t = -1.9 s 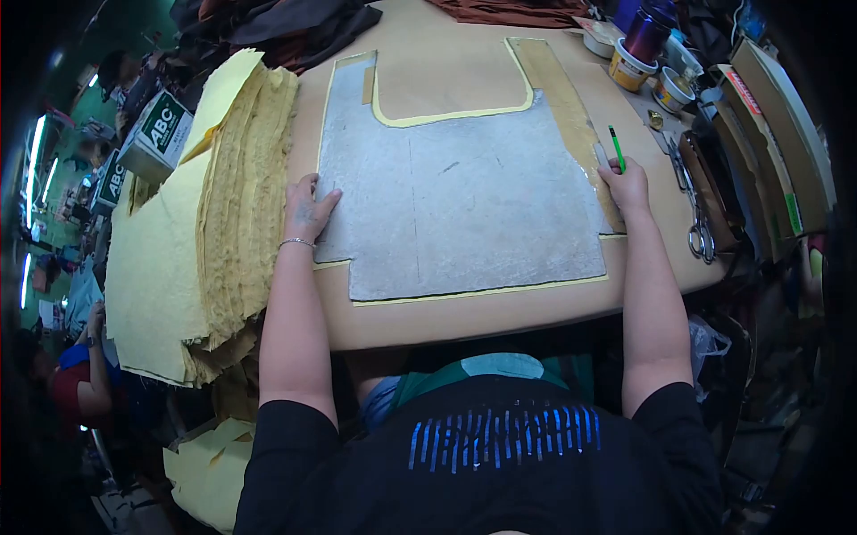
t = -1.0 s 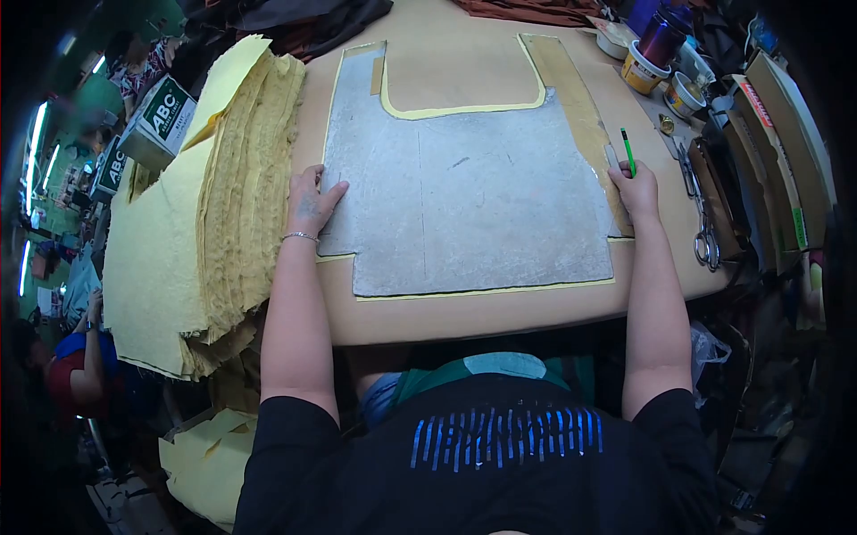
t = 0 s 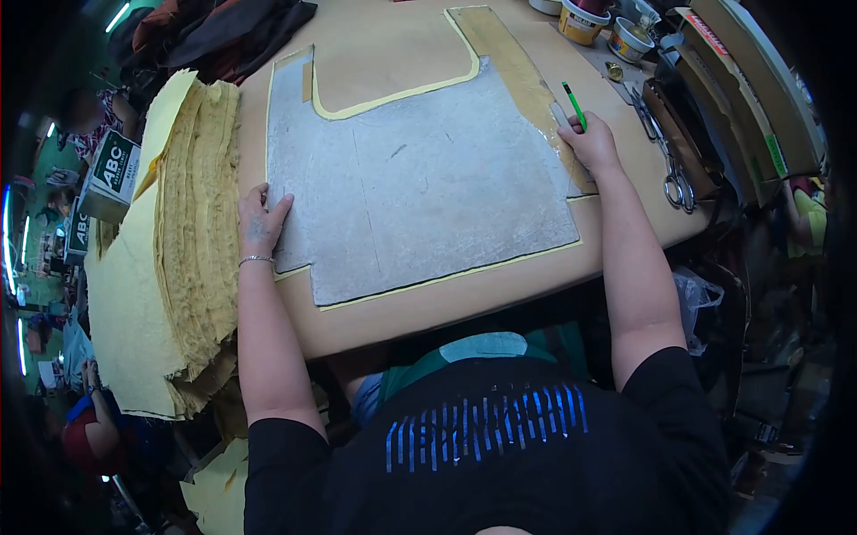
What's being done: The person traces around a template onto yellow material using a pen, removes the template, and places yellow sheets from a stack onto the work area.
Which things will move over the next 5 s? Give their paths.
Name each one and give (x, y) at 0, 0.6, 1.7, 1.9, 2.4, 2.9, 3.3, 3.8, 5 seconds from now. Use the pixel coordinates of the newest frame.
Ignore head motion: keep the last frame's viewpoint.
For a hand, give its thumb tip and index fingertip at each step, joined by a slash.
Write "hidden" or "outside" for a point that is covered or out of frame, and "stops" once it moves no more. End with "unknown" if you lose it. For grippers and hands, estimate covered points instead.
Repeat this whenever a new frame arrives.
green pen: (574, 104) (576, 105) (576, 105) (578, 107) (612, 110) (288, 242) (287, 249) (293, 244) (596, 146)
grey U-shaped template: (415, 179) (416, 179) (415, 180) (413, 180) (372, 198) (358, 204) (358, 204) (358, 204) (414, 183)
left hand: (289, 197)/(264, 186) (290, 198)/(264, 187) (290, 197)/(264, 186) (290, 199)/(265, 188) (283, 222)/(255, 193) (278, 259)/(260, 217) (280, 259)/(260, 213) (277, 258)/(259, 211) (276, 276)/(270, 247)
right hand: (558, 132)/(572, 126) (559, 132)/(572, 127) (560, 132)/(573, 126) (560, 132)/(571, 122) (586, 110)/(586, 112) (273, 254)/(280, 248) (275, 264)/(282, 260) (279, 260)/(289, 255) (576, 174)/(591, 166)

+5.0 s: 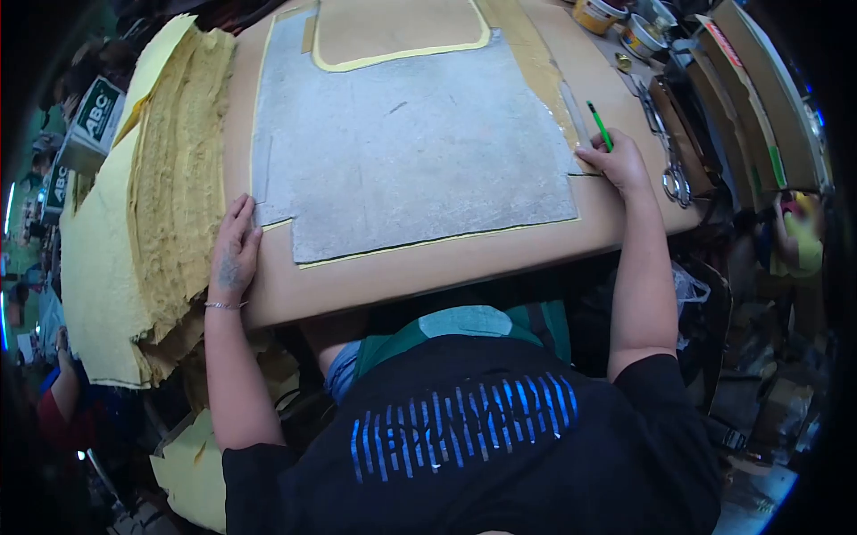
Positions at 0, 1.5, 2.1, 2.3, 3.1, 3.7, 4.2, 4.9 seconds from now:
green pen: (601, 127) (397, 187) (359, 229) (477, 204) (334, 239) (523, 196) (649, 181) (605, 82)
left hand: (256, 230)/(251, 198) (311, 239)/(277, 180) (318, 242)/(285, 177) (317, 243)/(286, 178) (319, 244)/(286, 180) (320, 244)/(285, 180) (356, 178)/(325, 132) (344, 135)/(319, 111)
right hand: (579, 152)/(594, 147) (385, 187)/(380, 200) (336, 250)/(343, 245) (450, 227)/(451, 220) (309, 261)/(317, 251) (500, 213)/(502, 211) (642, 174)/(640, 176) (591, 99)/(590, 98)

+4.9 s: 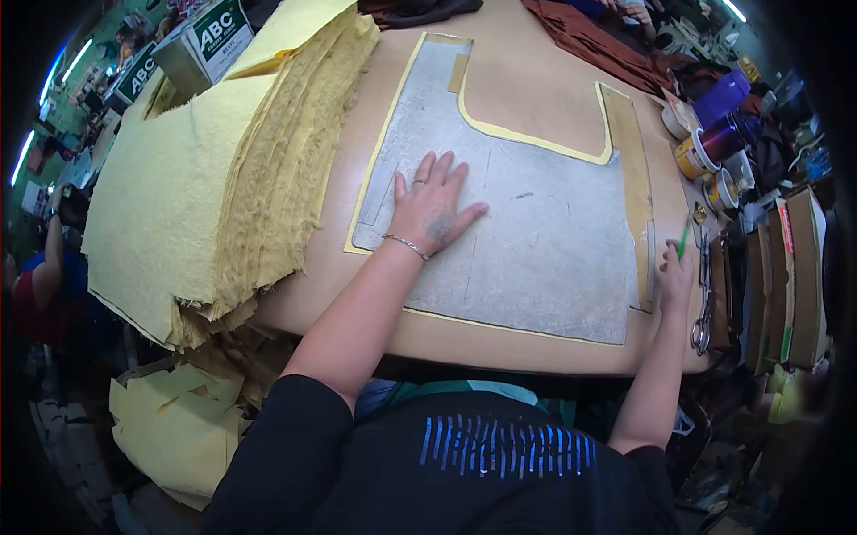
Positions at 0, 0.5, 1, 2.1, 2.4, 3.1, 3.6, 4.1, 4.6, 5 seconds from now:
green pen: (684, 238) (661, 234) (661, 232) (659, 228) (659, 228) (659, 231) (659, 231) (635, 182) (343, 180) (363, 149)
left hand: (475, 203)/(457, 167) (386, 180)/(363, 177) (387, 179)/(363, 175) (396, 184)/(368, 165) (395, 186)/(369, 166) (396, 188)/(370, 170) (399, 187)/(378, 167) (477, 183)/(457, 149) (469, 186)/(447, 143) (468, 177)/(446, 141)
right hand: (668, 249)/(667, 246) (649, 243)/(656, 247) (647, 243)/(657, 248) (644, 237)/(654, 242) (644, 238)/(655, 242) (644, 240)/(654, 244) (645, 240)/(655, 244) (630, 172)/(617, 179) (340, 215)/(345, 203) (357, 178)/(361, 171)

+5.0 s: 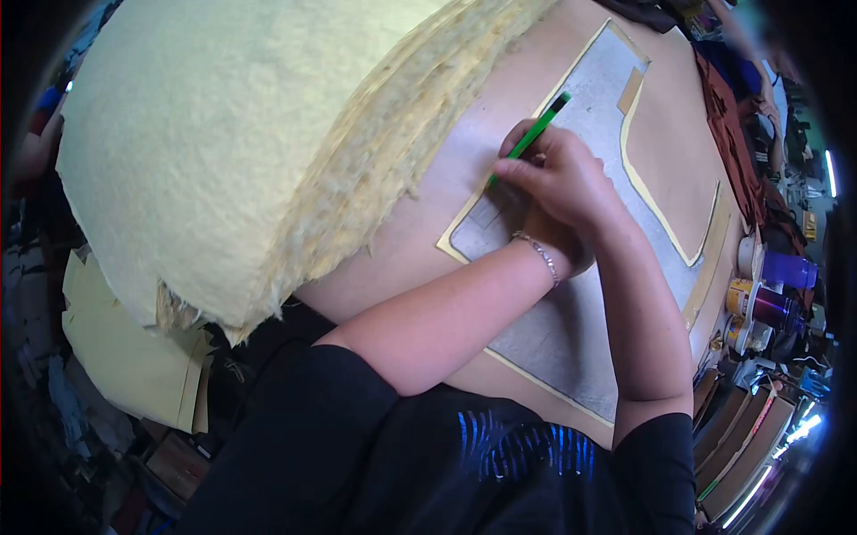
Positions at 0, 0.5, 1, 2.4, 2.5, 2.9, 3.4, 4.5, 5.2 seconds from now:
green pen: (532, 135) (628, 24) (613, 41) (671, 46) (691, 100) (695, 198) (695, 198) (663, 38) (678, 80)
right hand: (503, 167)/(511, 158) (610, 26)/(612, 24) (592, 42)/(588, 40) (651, 35)/(654, 41) (679, 85)/(676, 89) (690, 178)/(688, 187) (689, 179)/(686, 188) (647, 34)/(653, 34) (665, 70)/(669, 73)

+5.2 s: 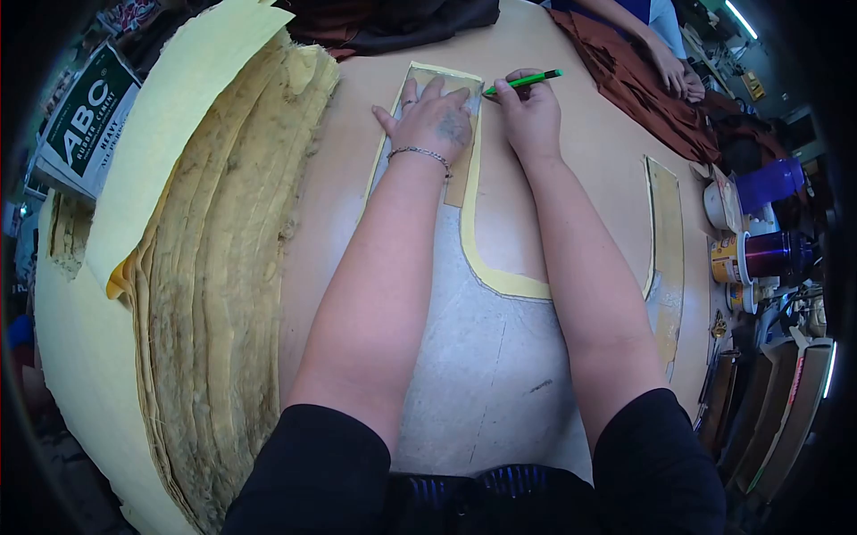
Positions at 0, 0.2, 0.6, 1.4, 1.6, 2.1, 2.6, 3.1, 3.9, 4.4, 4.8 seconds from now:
green pen: (522, 82) (504, 119) (516, 309) (503, 140) (504, 290) (680, 293) (677, 161) (575, 115) (603, 295) (672, 292) (674, 277)
right hand: (499, 83)/(508, 81) (487, 124)/(494, 117) (486, 287)/(491, 279) (481, 150)/(488, 143) (484, 278)/(489, 268) (662, 295)/(667, 286) (664, 166)/(666, 164) (558, 108)/(561, 108) (572, 303)/(575, 298) (654, 299)/(654, 296) (657, 290)/(659, 285)

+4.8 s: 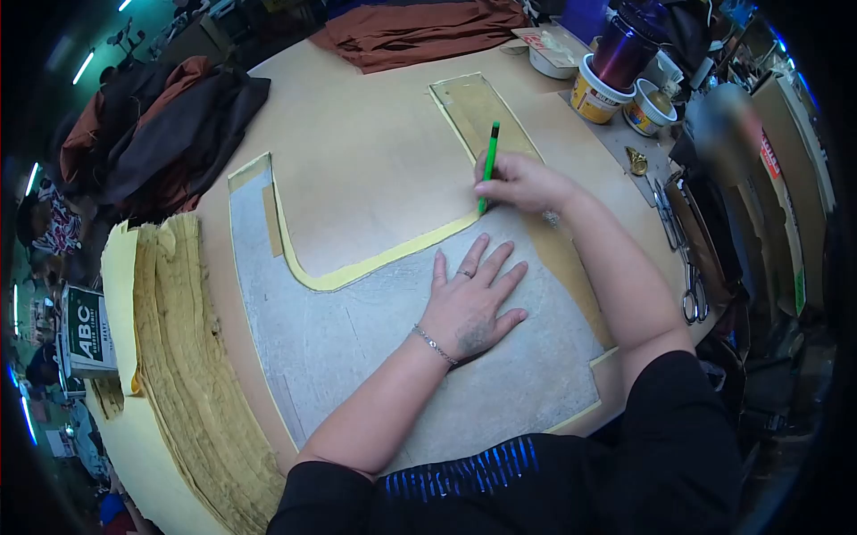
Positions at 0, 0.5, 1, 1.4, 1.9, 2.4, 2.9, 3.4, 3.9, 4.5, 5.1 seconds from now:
green pen: (489, 166) (435, 58) (458, 53) (461, 53) (508, 54) (528, 88) (508, 63) (596, 179) (628, 255) (638, 284) (655, 338)
left hand: (518, 313)/(521, 266) (519, 310)/(518, 264) (485, 136)/(477, 116) (480, 128)/(457, 99) (492, 135)/(458, 102) (506, 157)/(471, 111) (504, 153)/(472, 105) (522, 186)/(506, 133) (589, 318)/(571, 235) unknown
right hand: (477, 190)/(480, 184) (428, 73)/(432, 72) (439, 56)/(446, 57) (443, 57)/(452, 57) (489, 52)/(495, 53) (508, 94)/(515, 93) (495, 75)/(501, 74) (578, 183)/(581, 184) (611, 255)/(614, 251) (619, 282)/(625, 274) (640, 344)/(644, 336)

